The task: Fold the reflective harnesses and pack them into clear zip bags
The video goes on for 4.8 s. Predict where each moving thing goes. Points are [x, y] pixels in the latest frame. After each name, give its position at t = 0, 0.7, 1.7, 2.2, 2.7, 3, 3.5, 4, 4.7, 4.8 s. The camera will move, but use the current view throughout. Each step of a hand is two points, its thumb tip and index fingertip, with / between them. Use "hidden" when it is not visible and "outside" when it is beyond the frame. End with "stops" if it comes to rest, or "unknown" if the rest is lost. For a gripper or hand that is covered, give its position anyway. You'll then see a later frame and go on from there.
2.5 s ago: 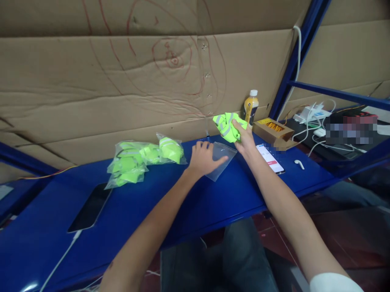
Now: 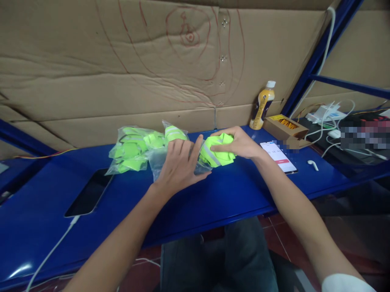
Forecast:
neon reflective harness: [218, 150] [208, 153] [203, 161] [205, 151] [204, 161] [200, 160] [204, 158] [195, 156] [201, 164] [201, 162]
clear zip bag: [177, 161] [174, 164] [174, 168] [171, 162] [171, 170] [171, 169] [167, 167] [163, 167] stops
left hand: [210, 170]/[201, 136] [201, 169]/[194, 145] [199, 174]/[196, 137] [204, 170]/[195, 138] [200, 170]/[203, 140] [200, 170]/[198, 137] [202, 167]/[202, 137] [197, 163]/[196, 136] [205, 181]/[206, 139] [207, 182]/[202, 135]
right hand: [209, 151]/[208, 140] [203, 154]/[202, 141] [194, 159]/[200, 154] [198, 147]/[207, 147] [195, 156]/[204, 153] [194, 166]/[200, 157] [200, 174]/[200, 159] [190, 153]/[192, 150] [191, 171]/[196, 158] [190, 167]/[197, 156]

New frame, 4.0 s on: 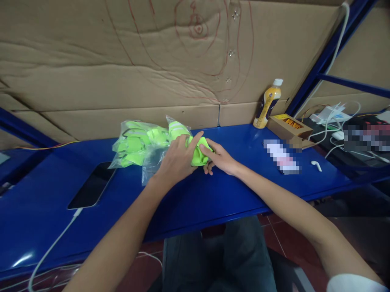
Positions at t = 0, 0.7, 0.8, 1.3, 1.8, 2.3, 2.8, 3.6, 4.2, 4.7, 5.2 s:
neon reflective harness: [200, 152] [205, 160] [205, 159] [203, 156] [202, 153] [203, 158] [202, 157] [203, 157] [198, 156] [192, 154] [181, 159]
clear zip bag: [166, 162] [169, 162] [167, 159] [171, 154] [167, 157] [170, 155] [169, 153] [169, 158] [175, 156] stops
left hand: [201, 159]/[200, 132] [208, 178]/[212, 135] [210, 179]/[208, 131] [194, 163]/[200, 145] [196, 161]/[197, 134] [204, 165]/[207, 135] [196, 166]/[198, 144] [199, 163]/[198, 147] [205, 160]/[198, 143] [200, 156]/[194, 140] [197, 157]/[197, 143]
right hand: [196, 149]/[196, 146] [196, 167]/[200, 155] [195, 164]/[201, 152] [194, 161]/[207, 154] [195, 146]/[205, 148] [194, 154]/[207, 151] [195, 156]/[204, 151] [198, 157]/[199, 157] [198, 158]/[203, 148] [198, 156]/[199, 156] [198, 157]/[194, 162]

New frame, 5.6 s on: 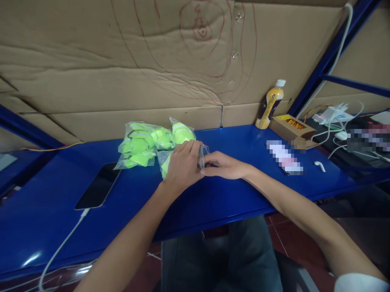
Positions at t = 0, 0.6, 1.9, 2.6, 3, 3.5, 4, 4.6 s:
neon reflective harness: [180, 162] [199, 163] [202, 161] [204, 163] [204, 165] [203, 165] [205, 170] [207, 170]
clear zip bag: [182, 161] [198, 162] [202, 158] [205, 160] [205, 163] [204, 162] [204, 167] [206, 168]
left hand: [203, 161]/[203, 150] [203, 144]/[197, 139] [190, 135]/[190, 138] [192, 136]/[192, 140] [195, 138]/[195, 142] [196, 140]/[194, 142] [201, 141]/[200, 144] [202, 142]/[202, 143]
right hand: [198, 173]/[207, 175] [213, 146]/[209, 149] [220, 137]/[219, 142] [217, 140]/[219, 145] [214, 141]/[215, 144] [214, 140]/[213, 146] [211, 144]/[209, 144] [212, 143]/[210, 144]

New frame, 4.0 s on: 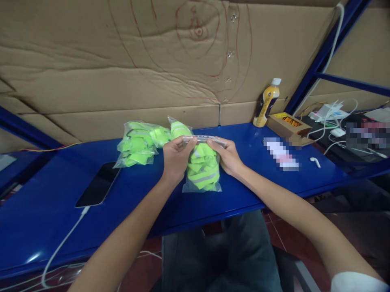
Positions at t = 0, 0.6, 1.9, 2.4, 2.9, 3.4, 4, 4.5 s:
neon reflective harness: [203, 166] [205, 167] [203, 172] [200, 169] [206, 166] [208, 163] [203, 150] [201, 150]
clear zip bag: [202, 164] [204, 164] [203, 169] [200, 166] [206, 164] [208, 161] [202, 148] [198, 146]
right hand: [208, 141]/[207, 141] [209, 140]/[208, 141] [206, 145]/[207, 146] [208, 143]/[208, 146] [213, 138]/[210, 141] [218, 134]/[212, 141] [197, 161]/[201, 145] [196, 163]/[199, 148]

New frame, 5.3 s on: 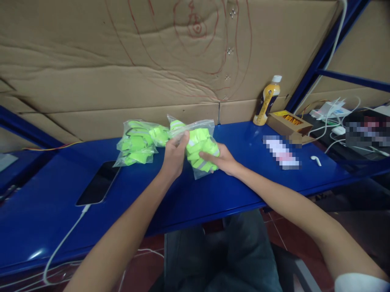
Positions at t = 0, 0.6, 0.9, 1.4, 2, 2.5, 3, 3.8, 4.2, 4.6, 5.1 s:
neon reflective harness: [202, 150] [239, 133] [233, 130] [240, 125] [244, 129] stops
clear zip bag: [200, 148] [238, 132] [232, 130] [240, 125] [244, 129] stops
bagged neon harness: [177, 127] [182, 133] [191, 134] [220, 128] stops
bagged neon harness: [160, 135] [160, 135] [160, 135] [160, 135] [175, 133] [201, 130] [204, 129] stops
neon reflective harness: [136, 132] [136, 132] [136, 132] [136, 132] [136, 132] [136, 132] [142, 133] [178, 137] [178, 137] [179, 134] [192, 126]
clear zip bag: [136, 132] [136, 132] [136, 132] [136, 132] [136, 132] [136, 132] [142, 133] [178, 137] [178, 137] [179, 135] [191, 126]
bagged neon harness: [135, 151] [135, 151] [135, 151] [135, 151] [135, 151] [135, 151] [135, 151] [139, 148] [147, 138] [148, 141] [148, 141]
left hand: [189, 131]/[193, 137] [191, 146]/[184, 128] [200, 147]/[192, 134] [227, 139]/[221, 127] [187, 135]/[183, 131] [209, 140]/[205, 126] [154, 141]/[147, 128] [164, 136]/[152, 129] [161, 133]/[150, 124] [191, 134]/[172, 129] [188, 139]/[189, 115]
right hand: [198, 155]/[199, 148] [231, 127]/[242, 116] [227, 135]/[228, 124] [229, 130]/[230, 118] [218, 142]/[216, 127] stops

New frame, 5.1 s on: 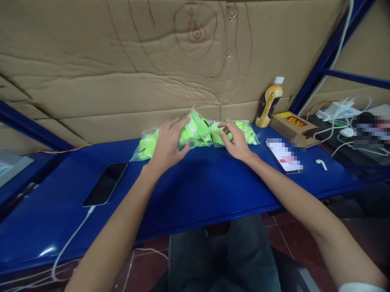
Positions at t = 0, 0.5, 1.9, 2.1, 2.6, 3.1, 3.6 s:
neon reflective harness: [192, 130] [203, 150] [205, 149] [207, 142] [213, 135] [221, 126] [194, 134]
clear zip bag: [191, 130] [196, 150] [198, 150] [190, 147] [186, 145] [158, 133] hidden
left hand: [188, 143]/[189, 119] [197, 161]/[204, 133] [203, 164]/[197, 137] [200, 159]/[193, 135] [193, 153]/[184, 134] [181, 131]/[162, 119] [193, 132]/[190, 129]
right hand: [220, 131]/[216, 127] [207, 159]/[206, 150] [212, 151]/[212, 147] [215, 144]/[218, 141] [223, 135]/[227, 132] [231, 127]/[235, 125] [214, 149]/[210, 136]

